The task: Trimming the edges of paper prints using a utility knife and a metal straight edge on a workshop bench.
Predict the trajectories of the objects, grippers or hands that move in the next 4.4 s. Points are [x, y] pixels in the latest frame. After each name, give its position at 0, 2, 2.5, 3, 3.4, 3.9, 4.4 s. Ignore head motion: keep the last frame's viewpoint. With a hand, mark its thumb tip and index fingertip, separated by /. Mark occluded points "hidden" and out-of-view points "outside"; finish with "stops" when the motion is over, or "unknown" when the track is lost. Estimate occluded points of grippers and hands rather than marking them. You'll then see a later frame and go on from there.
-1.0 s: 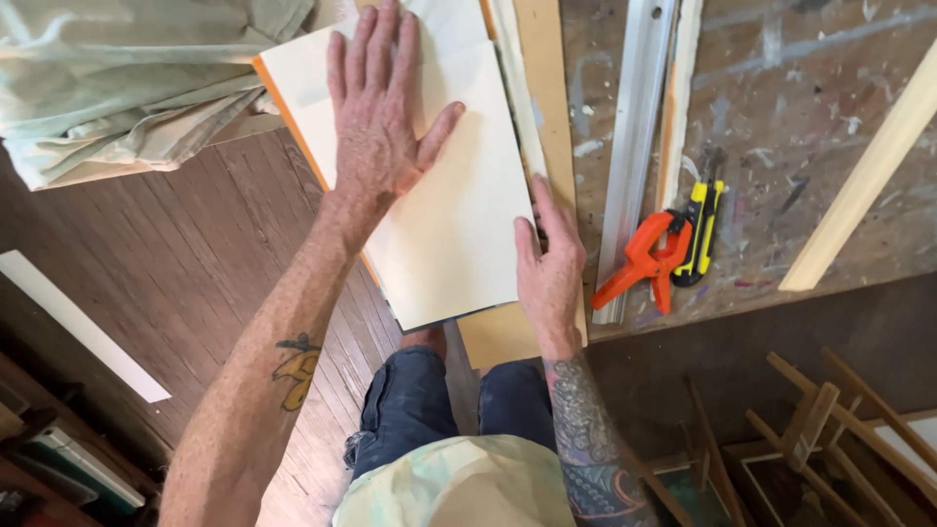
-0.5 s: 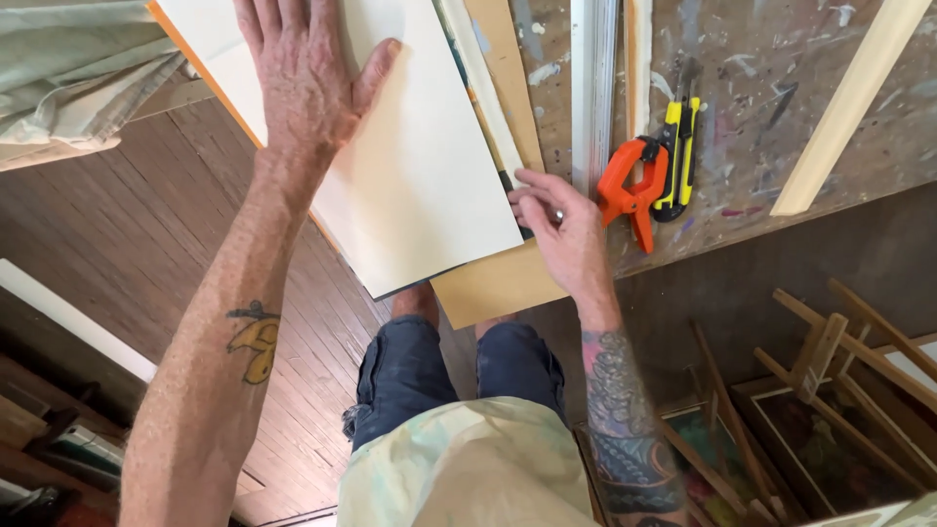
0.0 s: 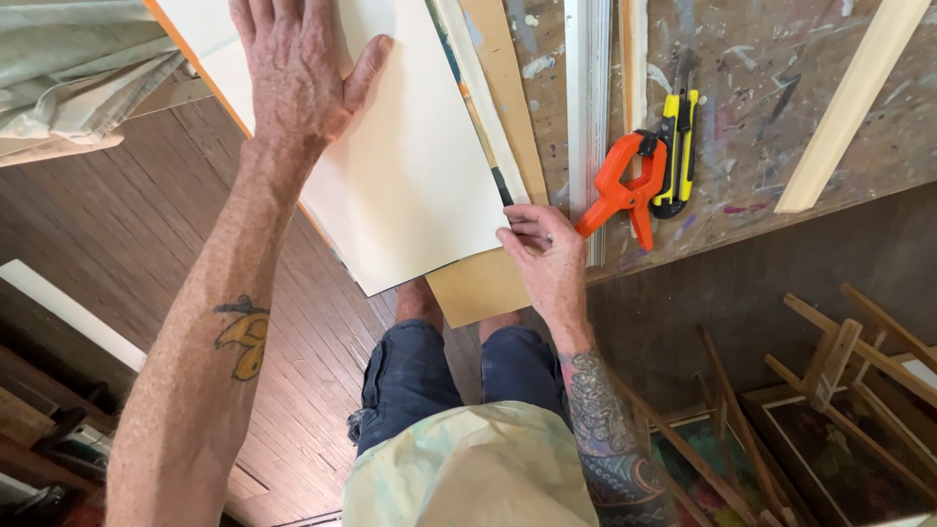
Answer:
right hand: [498, 232]/[505, 211] [510, 230]/[511, 209] [510, 230]/[509, 207] [509, 229]/[507, 205] [510, 228]/[506, 205] [512, 236]/[530, 201] [509, 239]/[512, 214]

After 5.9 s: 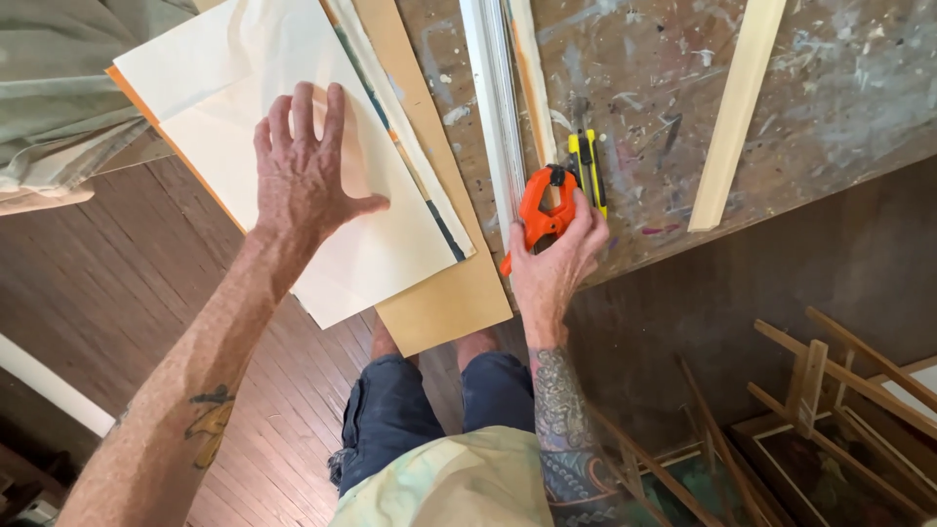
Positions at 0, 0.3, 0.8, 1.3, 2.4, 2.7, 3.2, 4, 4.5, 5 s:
orange spring clamp: [545, 217] [609, 199] [681, 131] stops
paper offcut strip with orange edge: [531, 85] [531, 85] [542, 75] [620, 82] outside outside hidden hidden hidden hidden
metal straight edge: [496, 110] [496, 110] [496, 110] [496, 110] [496, 110] [496, 110] [492, 107] [343, 99] [335, 104] [337, 105]
left hand: [386, 203]/[332, 87] [385, 203]/[331, 84] [386, 209]/[340, 92] [384, 215]/[337, 100] [375, 219]/[333, 107] [369, 216]/[324, 100] [375, 213]/[325, 94] [375, 209]/[304, 90] stops
right hand: [516, 229]/[578, 196] [587, 209]/[629, 177] [540, 146]/[561, 113] [602, 115]/[608, 111] [690, 139]/[702, 115] [494, 252]/[532, 214] [497, 249]/[533, 218] [389, 248]/[411, 202] stops

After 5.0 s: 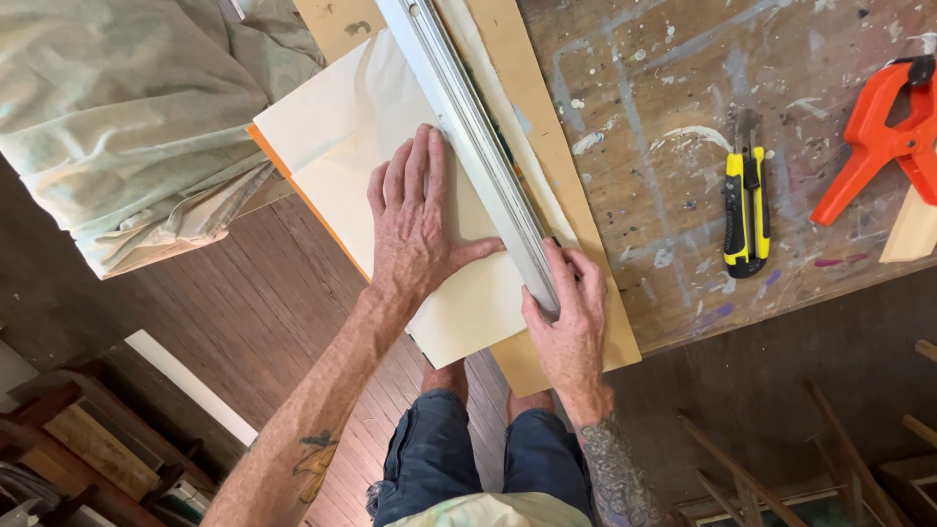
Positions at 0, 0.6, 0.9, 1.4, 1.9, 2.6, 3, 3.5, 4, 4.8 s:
metal straight edge: [473, 146] [544, 279] [652, 349] [735, 419] outside outside outside [766, 492] [624, 383] [467, 228]
left hand: [511, 250]/[442, 136] [501, 251]/[439, 149] [485, 208]/[440, 142] [511, 186]/[470, 143] outside outside outside [853, 470]/[871, 471] [664, 401]/[711, 433] [414, 171]/[362, 134]
right hand: [527, 289]/[547, 242] [648, 386]/[676, 370] [754, 455]/[799, 461] [841, 526]/outside outside outside outside [864, 497]/[935, 433] outside/[791, 488] [570, 384]/[596, 347]

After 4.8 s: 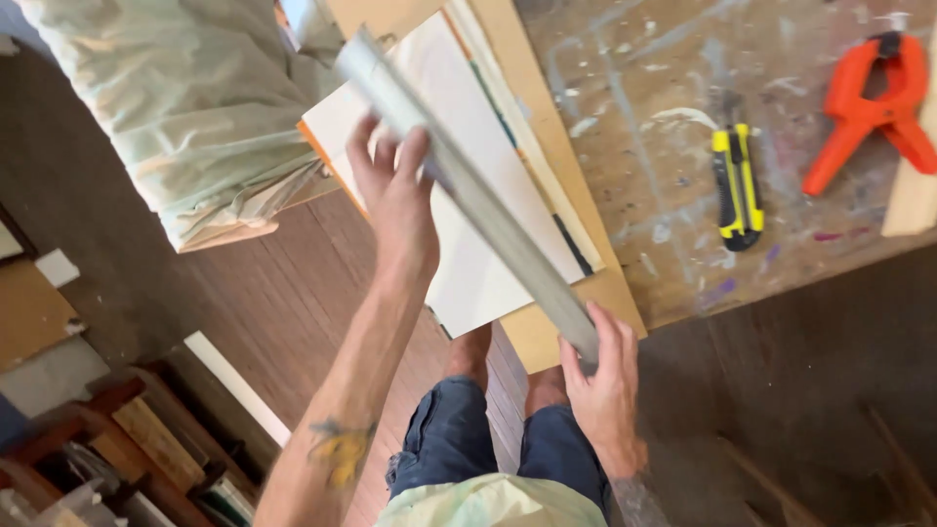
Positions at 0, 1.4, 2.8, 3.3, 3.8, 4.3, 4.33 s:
metal straight edge: [471, 198] [480, 137] [510, 149] stops
left hand: [419, 134]/[382, 112] [487, 132]/[453, 73] [500, 129]/[470, 72] stops
right hand: [566, 341]/[588, 305] [537, 282]/[567, 247] [567, 287]/[606, 278] [590, 287]/[607, 285] [592, 283]/[608, 284] [593, 280]/[601, 273] [593, 280]/[601, 273]

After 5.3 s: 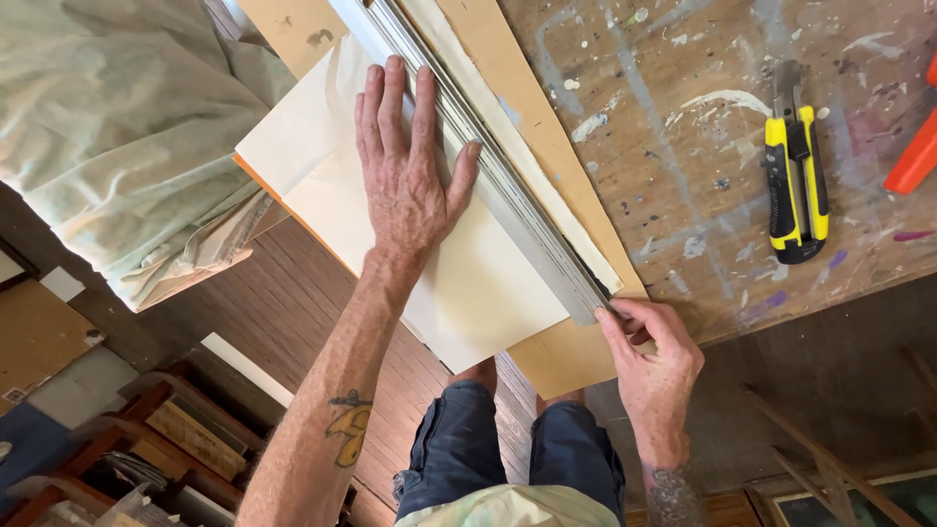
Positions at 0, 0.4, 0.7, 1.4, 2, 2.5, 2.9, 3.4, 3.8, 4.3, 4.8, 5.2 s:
metal straight edge: [476, 154] [476, 155] [475, 152] [472, 149] [479, 165] [468, 164] [474, 164] [459, 174] [462, 162] [458, 161] [456, 162] [445, 154]
left hand: [475, 143]/[428, 75] [479, 146]/[428, 75] [478, 145]/[426, 75] [482, 150]/[424, 77] [488, 176]/[412, 82] [455, 156]/[405, 83] [462, 148]/[408, 78] [434, 157]/[386, 80] [439, 148]/[392, 75] [428, 150]/[378, 86] [411, 154]/[396, 124] [413, 147]/[395, 115]
right hand: [602, 313]/[611, 305] [602, 314]/[611, 305] [602, 314]/[611, 305] [605, 307]/[614, 302] [601, 356]/[620, 338] [591, 339]/[604, 334] [609, 344]/[611, 326] [587, 397]/[594, 364] [589, 370]/[596, 345] [590, 343]/[594, 335] [588, 334]/[590, 328] [585, 336]/[588, 328]

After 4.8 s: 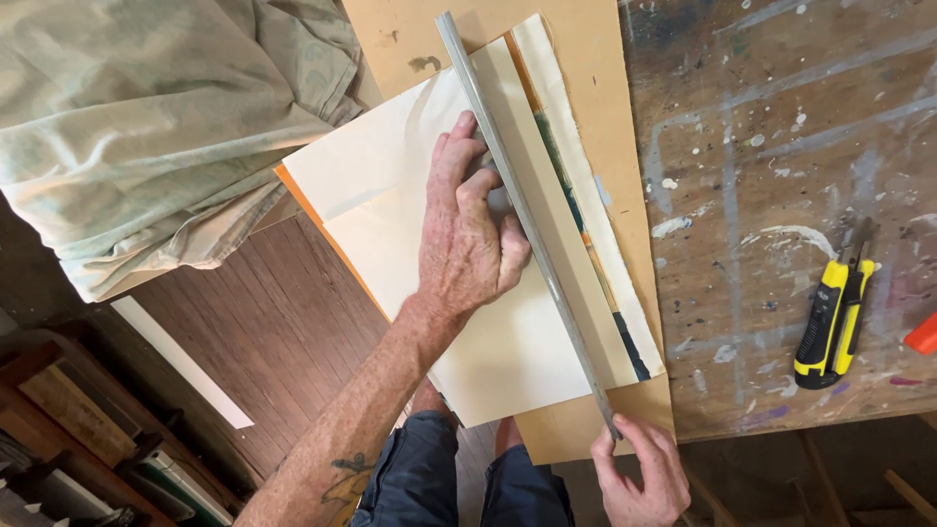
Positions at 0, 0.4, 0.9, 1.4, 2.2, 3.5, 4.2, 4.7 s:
metal straight edge: [527, 227] [520, 217] [520, 225] [532, 224] [573, 234] [584, 238] [587, 241] [551, 210]
left hand: [499, 219]/[496, 186] [512, 217]/[499, 177] [517, 198]/[508, 173] [502, 207]/[512, 178] [554, 206]/[530, 130] [569, 206]/[542, 133] [568, 209]/[544, 137] [558, 210]/[518, 127]
right hand: [610, 421]/[618, 418] [609, 424]/[618, 419] [611, 420]/[622, 415] [616, 419]/[630, 409] [646, 403]/[660, 395] [657, 401]/[669, 392] [661, 398]/[673, 390] [646, 398]/[660, 386]

